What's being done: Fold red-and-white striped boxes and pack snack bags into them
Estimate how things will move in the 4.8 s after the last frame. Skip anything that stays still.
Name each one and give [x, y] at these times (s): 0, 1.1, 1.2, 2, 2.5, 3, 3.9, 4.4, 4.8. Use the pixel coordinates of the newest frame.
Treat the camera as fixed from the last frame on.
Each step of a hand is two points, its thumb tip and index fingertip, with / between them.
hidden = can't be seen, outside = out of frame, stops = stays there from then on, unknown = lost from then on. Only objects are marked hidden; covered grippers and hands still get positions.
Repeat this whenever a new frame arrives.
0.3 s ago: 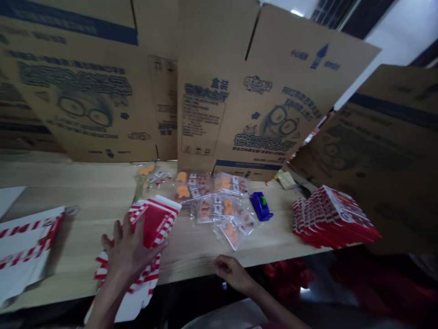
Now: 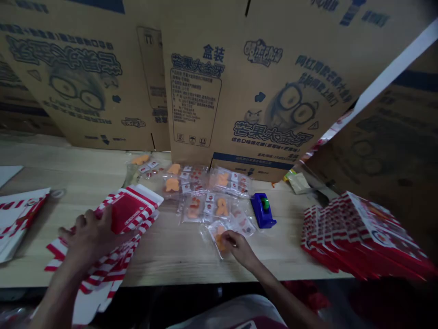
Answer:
red-and-white striped box: [113, 222] [170, 271] [174, 269] [174, 276] [179, 273] [181, 273] [240, 304] [243, 309] [244, 314]
clear snack bag with orange candy: [231, 181] [231, 182] [235, 182] [227, 245] [218, 246] [211, 246] hidden hidden hidden
left hand: [133, 225]/[109, 210] [180, 283]/[167, 260] [182, 286]/[169, 261] [184, 295]/[174, 265] [187, 297]/[179, 262] [189, 293]/[180, 262] [232, 300]/[214, 266] [229, 280]/[223, 282] [232, 284]/[230, 281]
right hand: [223, 241]/[222, 243] [231, 183]/[232, 183] [241, 179]/[236, 176] [220, 232]/[208, 231] [214, 231]/[206, 233] [219, 246]/[213, 243] [249, 276]/[243, 252] [247, 268]/[249, 259] [248, 272]/[249, 271]

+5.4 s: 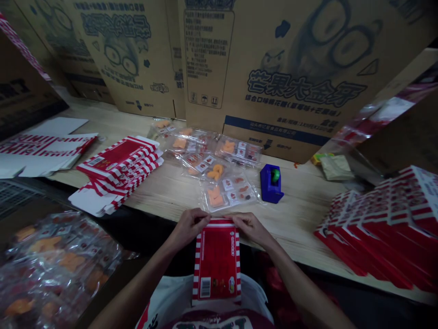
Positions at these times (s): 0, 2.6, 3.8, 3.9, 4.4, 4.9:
red-and-white striped box: [218, 260] [219, 265] [224, 274] stops
left hand: [210, 218]/[212, 224] [216, 223]/[213, 228] [223, 229]/[222, 235] [223, 229]/[222, 235] [221, 228]/[221, 233] [225, 234]/[222, 232]
right hand: [231, 219]/[221, 218] [274, 202]/[270, 205] [233, 225]/[232, 229] stops

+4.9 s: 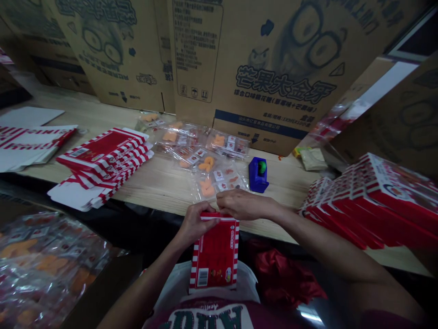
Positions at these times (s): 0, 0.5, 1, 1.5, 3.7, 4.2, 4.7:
red-and-white striped box: [216, 252] [216, 252] [216, 254] [225, 241] [293, 186] [298, 190] [305, 195]
red-and-white striped box: [103, 148] [103, 148] [103, 148] [103, 148] [103, 148] [107, 147] [100, 140]
left hand: [217, 218]/[215, 217] [217, 220]/[214, 219] [218, 222]/[216, 221] [221, 223]/[220, 217] [225, 231]/[220, 231] [137, 153]/[115, 138] [117, 153]/[89, 130]
right hand: [223, 211]/[225, 214] [218, 215]/[220, 210] [219, 215]/[224, 218] [223, 226]/[228, 220] [304, 201]/[312, 193] unknown

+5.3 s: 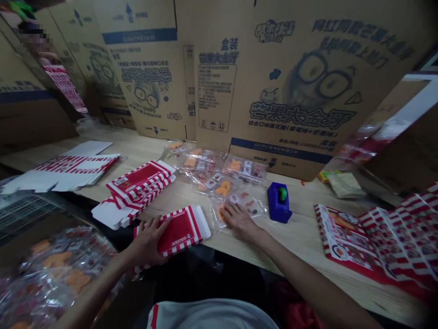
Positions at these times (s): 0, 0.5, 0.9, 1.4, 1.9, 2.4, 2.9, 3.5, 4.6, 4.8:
red-and-white striped box: [172, 234] [182, 229] [191, 230] [199, 231] [207, 232] [229, 247] [234, 274] [231, 278] stops
clear snack bag with orange candy: [238, 209] [247, 211] [247, 235] [243, 230] hidden hidden hidden hidden hidden hidden
left hand: [162, 254]/[170, 218] [179, 249]/[185, 213] [192, 249]/[199, 214] [194, 259]/[205, 218] [202, 256]/[212, 219] [227, 258]/[209, 220] [223, 261]/[219, 233] [219, 242]/[221, 239] [220, 237]/[218, 244] [220, 236]/[219, 241]
right hand: [233, 225]/[221, 211] [252, 197]/[237, 185] [241, 217]/[226, 209] [232, 221]/[224, 219] [245, 232]/[240, 225] [244, 235]/[255, 234] [249, 245]/[246, 241] [244, 243]/[242, 245] [244, 240]/[245, 244] [243, 240]/[244, 243]

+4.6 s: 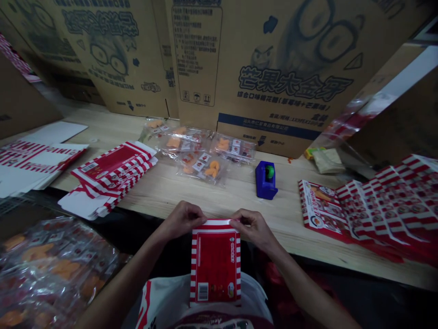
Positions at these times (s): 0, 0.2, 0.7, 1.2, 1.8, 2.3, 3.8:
red-and-white striped box: [216, 263] [216, 263] [216, 262] [218, 258] [218, 256] [218, 264] [235, 255]
left hand: [207, 220]/[205, 227] [206, 219]/[206, 223] [206, 219]/[203, 227] [207, 221]/[207, 225] [211, 222]/[208, 225] [213, 221]/[211, 225] [193, 208]/[190, 192]
right hand: [231, 221]/[232, 225] [229, 221]/[231, 223] [229, 224]/[230, 226] [273, 193]/[273, 192] [275, 190]/[271, 192] [271, 197]/[268, 201] [242, 243]/[247, 234]

